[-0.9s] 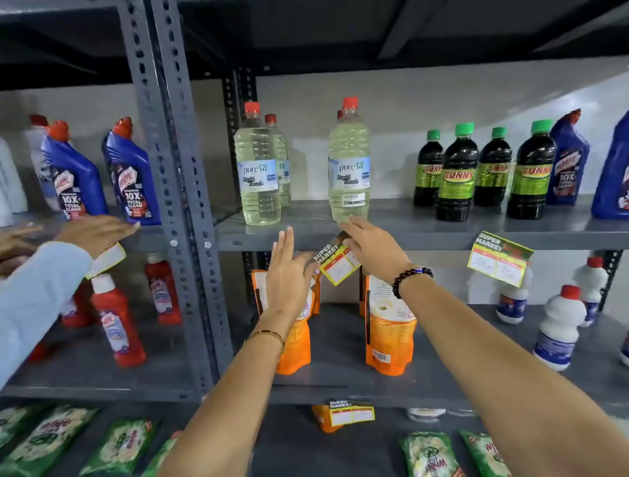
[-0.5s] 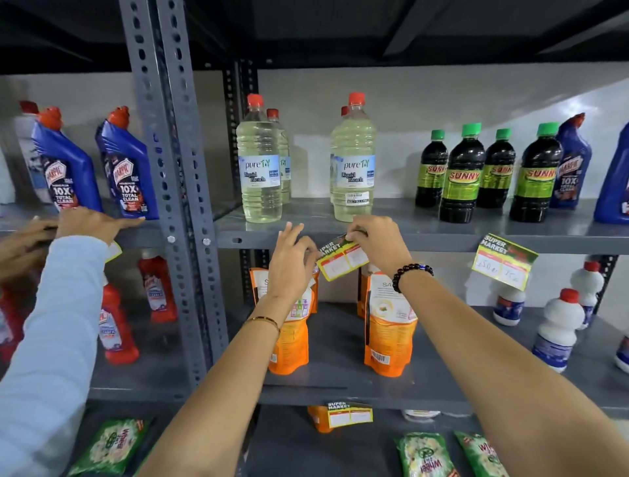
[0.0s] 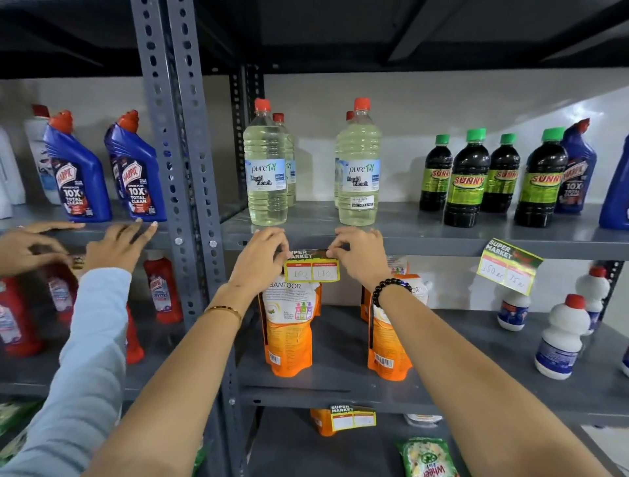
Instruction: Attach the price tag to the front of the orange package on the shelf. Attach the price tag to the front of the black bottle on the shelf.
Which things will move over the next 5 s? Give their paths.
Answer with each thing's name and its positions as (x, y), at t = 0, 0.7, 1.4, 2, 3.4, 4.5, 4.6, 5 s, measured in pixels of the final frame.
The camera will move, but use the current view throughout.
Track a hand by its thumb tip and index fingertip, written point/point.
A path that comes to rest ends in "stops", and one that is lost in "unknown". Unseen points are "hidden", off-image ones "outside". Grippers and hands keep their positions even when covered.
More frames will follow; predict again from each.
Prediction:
left hand: (288, 251)/(285, 254) (281, 233)/(281, 236) (297, 237)/(289, 227) (298, 237)/(290, 228) (504, 244)/(501, 249) (512, 240)/(505, 238) (520, 243)/(505, 232) (520, 241)/(499, 233)
right hand: (331, 246)/(330, 250) (330, 234)/(323, 240) (315, 235)/(328, 226) (320, 234)/(329, 233) (552, 259)/(549, 263) (554, 244)/(561, 240) (547, 243)/(557, 231) (536, 242)/(546, 240)

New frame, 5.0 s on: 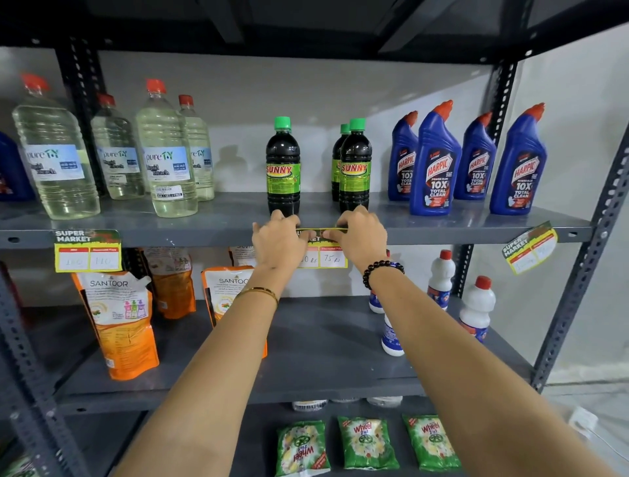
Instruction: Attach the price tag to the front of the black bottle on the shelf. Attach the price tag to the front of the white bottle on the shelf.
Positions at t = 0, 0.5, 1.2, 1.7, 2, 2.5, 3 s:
yellow supermarket price tag: (322, 249) (297, 248) stops
yellow supermarket price tag: (530, 247) (530, 247) (540, 251) (542, 252) (517, 256) (516, 245) (512, 246)
left hand: (309, 229)/(297, 222) (362, 239)/(346, 218) (511, 245)/(499, 240) (508, 240)/(504, 242) (491, 241)/(484, 242) (493, 225)/(480, 221) (494, 226)/(479, 217)
right hand: (326, 230)/(340, 228) (405, 231)/(415, 212) (562, 233)/(549, 219) (555, 238)/(563, 243) (529, 245)/(531, 245) (526, 232)/(529, 233) (513, 228)/(525, 218)

